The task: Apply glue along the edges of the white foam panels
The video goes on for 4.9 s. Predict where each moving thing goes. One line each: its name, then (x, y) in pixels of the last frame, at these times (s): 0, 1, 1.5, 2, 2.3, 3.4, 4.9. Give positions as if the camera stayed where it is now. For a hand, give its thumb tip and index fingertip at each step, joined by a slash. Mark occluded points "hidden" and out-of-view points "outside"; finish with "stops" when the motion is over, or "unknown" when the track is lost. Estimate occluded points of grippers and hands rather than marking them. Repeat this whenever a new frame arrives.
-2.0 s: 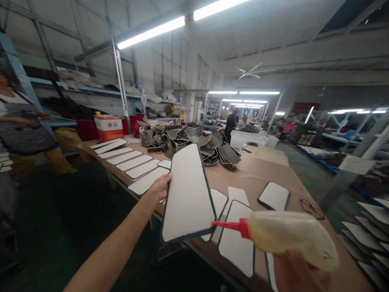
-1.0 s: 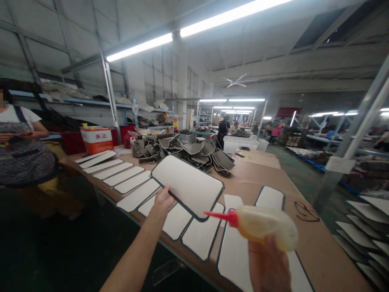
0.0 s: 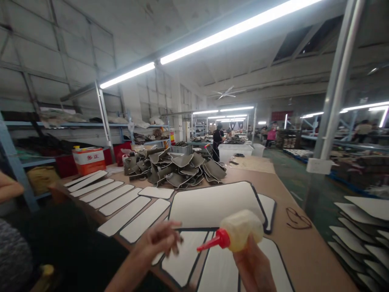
glue bottle with red nozzle: (238, 230) (288, 197) (254, 196) (257, 203) (260, 208) (309, 235) (279, 235)
white foam panel with dark border: (214, 207) (200, 226) (176, 214) (172, 213) (173, 218) (208, 234) (204, 231)
left hand: (184, 237)/(188, 223) (207, 204)/(215, 201) (185, 196)/(194, 192) (180, 194)/(190, 190) (181, 194)/(190, 188) (207, 207)/(209, 201) (206, 194)/(209, 192)
right hand: (249, 231)/(240, 222) (296, 196)/(296, 185) (255, 195)/(260, 184) unknown

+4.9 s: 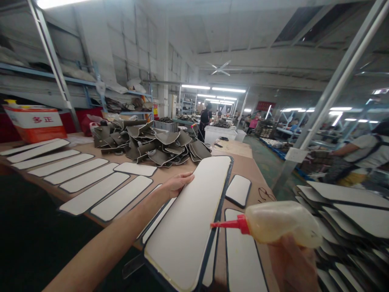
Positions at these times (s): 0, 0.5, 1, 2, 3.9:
glue bottle with red nozzle: (278, 224) hidden hidden (258, 226) (165, 282)
white foam panel with dark border: (193, 215) (187, 202) (181, 190) (207, 196) (104, 236)
left hand: (198, 177)/(200, 174) (189, 168)/(191, 167) (180, 163)/(180, 161) (208, 180)/(207, 169) (59, 252)/(71, 226)

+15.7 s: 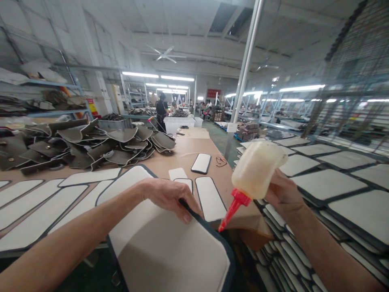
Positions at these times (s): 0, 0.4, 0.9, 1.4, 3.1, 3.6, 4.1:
glue bottle with red nozzle: hidden (255, 171) (261, 174) (263, 177) (264, 189) (264, 194) (275, 197)
white foam panel with dark border: (164, 242) (165, 247) (179, 248) (186, 252) (156, 250) (151, 246) (153, 239)
left hand: (194, 230)/(207, 228) (192, 230)/(206, 227) (207, 228)/(217, 227) (210, 230)/(223, 227) (175, 205)/(179, 209) (172, 200)/(181, 200) (168, 194)/(175, 191)

